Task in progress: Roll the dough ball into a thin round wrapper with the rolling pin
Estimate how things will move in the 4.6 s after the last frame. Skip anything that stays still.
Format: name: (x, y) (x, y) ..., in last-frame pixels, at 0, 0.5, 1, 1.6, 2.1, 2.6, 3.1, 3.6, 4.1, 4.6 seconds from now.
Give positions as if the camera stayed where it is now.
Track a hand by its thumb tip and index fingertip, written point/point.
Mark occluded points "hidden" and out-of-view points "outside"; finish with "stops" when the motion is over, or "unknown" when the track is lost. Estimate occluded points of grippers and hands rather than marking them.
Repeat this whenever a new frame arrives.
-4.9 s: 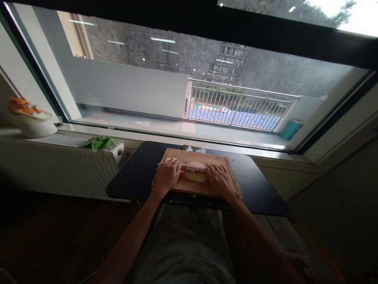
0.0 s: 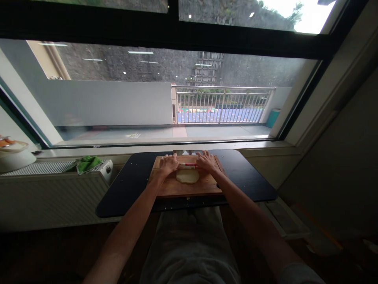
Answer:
left hand: (176, 160)/(176, 158) (179, 162)/(178, 162) (179, 162)/(178, 162) (177, 161)/(177, 160) (180, 162)/(177, 160) (176, 165)/(178, 167) (178, 171)/(177, 172) (178, 167)/(177, 169) (179, 167)/(178, 167) (175, 173)/(180, 170)
right hand: (198, 160)/(197, 152) (198, 167)/(196, 157) (197, 169)/(197, 160) (195, 158)/(194, 153) (197, 159)/(196, 153) (199, 164)/(198, 164) (199, 170)/(198, 167) (199, 165)/(197, 162) (199, 164)/(197, 163) (201, 168)/(200, 167)

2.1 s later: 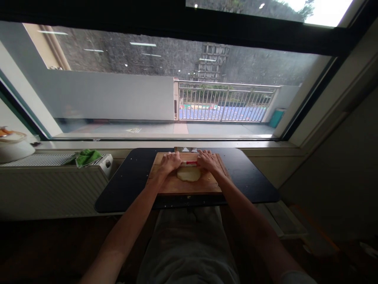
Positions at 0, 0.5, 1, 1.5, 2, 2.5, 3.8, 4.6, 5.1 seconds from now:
wooden rolling pin with red label: (188, 163) (189, 168) (189, 171) (189, 166) (189, 165) (188, 171) (189, 168) (187, 178) (187, 175)
left hand: (181, 159)/(178, 157) (177, 162)/(179, 164) (179, 169)/(178, 170) (180, 164)/(178, 166) (181, 164)/(179, 164) (176, 171)/(181, 168) (175, 164)/(175, 161) (164, 182)/(171, 174) (165, 177)/(171, 169)
right hand: (199, 157)/(197, 151) (200, 163)/(200, 162) (200, 168)/(200, 165) (201, 163)/(199, 160) (201, 162)/(199, 160) (203, 166)/(201, 165) (208, 170)/(201, 163) (211, 184)/(200, 172) (209, 179)/(200, 168)

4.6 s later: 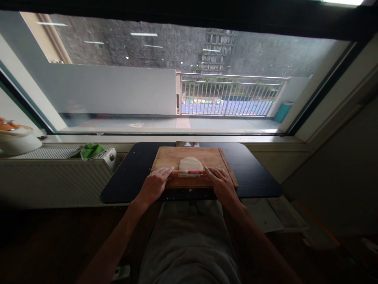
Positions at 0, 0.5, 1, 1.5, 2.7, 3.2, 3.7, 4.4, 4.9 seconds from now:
wooden rolling pin with red label: (189, 172) (189, 169) (188, 164) (189, 158) (189, 168) (189, 168) (189, 159) (190, 157) (191, 167)
left hand: (166, 176)/(174, 168) (167, 171)/(174, 163) (171, 165)/(176, 158) (173, 159)/(179, 153) (176, 169)/(182, 164) (174, 167)/(183, 161) (177, 160)/(182, 156) (185, 158)/(187, 158) (185, 166)/(187, 166)
right hand: (213, 178)/(203, 166) (211, 173)/(202, 162) (206, 169)/(201, 158) (208, 161)/(200, 154) (205, 170)/(198, 164) (205, 171)/(196, 161) (203, 165)/(195, 155) (195, 158)/(192, 159) (194, 169)/(188, 167)

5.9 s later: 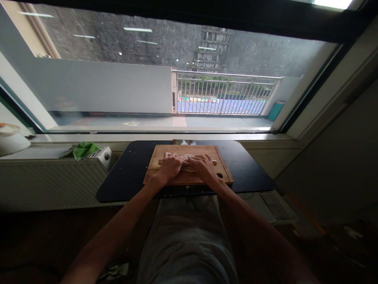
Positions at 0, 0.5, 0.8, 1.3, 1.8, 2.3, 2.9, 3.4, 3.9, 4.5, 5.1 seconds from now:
wooden rolling pin with red label: (187, 162) (187, 156) (187, 155) (187, 159) (188, 169) (187, 165) (187, 157) (187, 158) (187, 167) (187, 162) (187, 155)
left hand: (182, 161)/(186, 160) (183, 154)/(184, 154) (184, 153)/(183, 155) (182, 158)/(183, 161) (180, 168)/(185, 168) (180, 164)/(185, 163) (182, 154)/(183, 158) (185, 157)/(184, 159) (182, 167)/(184, 168) (181, 160)/(183, 161) (180, 149)/(180, 149)
right hand: (190, 164)/(185, 160) (190, 155)/(187, 155) (189, 154)/(187, 157) (190, 160)/(187, 162) (188, 169)/(183, 168) (189, 165)/(184, 161) (189, 155)/(184, 155) (190, 159)/(185, 157) (193, 167)/(185, 163) (194, 162)/(187, 157) (190, 151)/(186, 146)

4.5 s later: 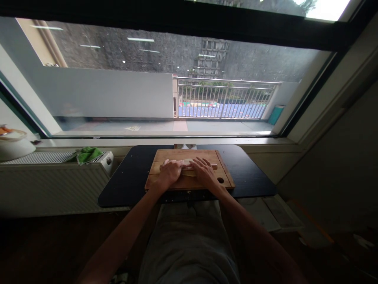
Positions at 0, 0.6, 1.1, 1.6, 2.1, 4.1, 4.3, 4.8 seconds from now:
wooden rolling pin with red label: (188, 167) (188, 160) (188, 165) (188, 171) (188, 164) (189, 153) stops
left hand: (182, 165)/(184, 165) (182, 153)/(181, 154) (184, 161)/(182, 162) (186, 169)/(186, 162) (186, 157)/(184, 158) unknown
right hand: (195, 167)/(188, 162) (191, 155)/(187, 151) (191, 163)/(190, 156) (192, 174)/(189, 164) (191, 159)/(188, 157) (193, 146)/(193, 148) stops

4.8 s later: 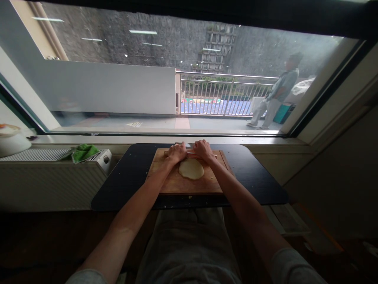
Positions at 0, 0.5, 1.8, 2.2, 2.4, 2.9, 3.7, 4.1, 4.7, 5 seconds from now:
wooden rolling pin with red label: (191, 153) (190, 157) (196, 163) (210, 156) (206, 157) (207, 156) (189, 167) (189, 166) (188, 162) (188, 163)
right hand: (195, 146)/(196, 148) (194, 153)/(192, 148) (208, 166)/(204, 161) (214, 159)/(211, 156) (212, 161)/(209, 158) (213, 161)/(210, 156) (203, 164)/(196, 158) (202, 164)/(197, 158) unknown

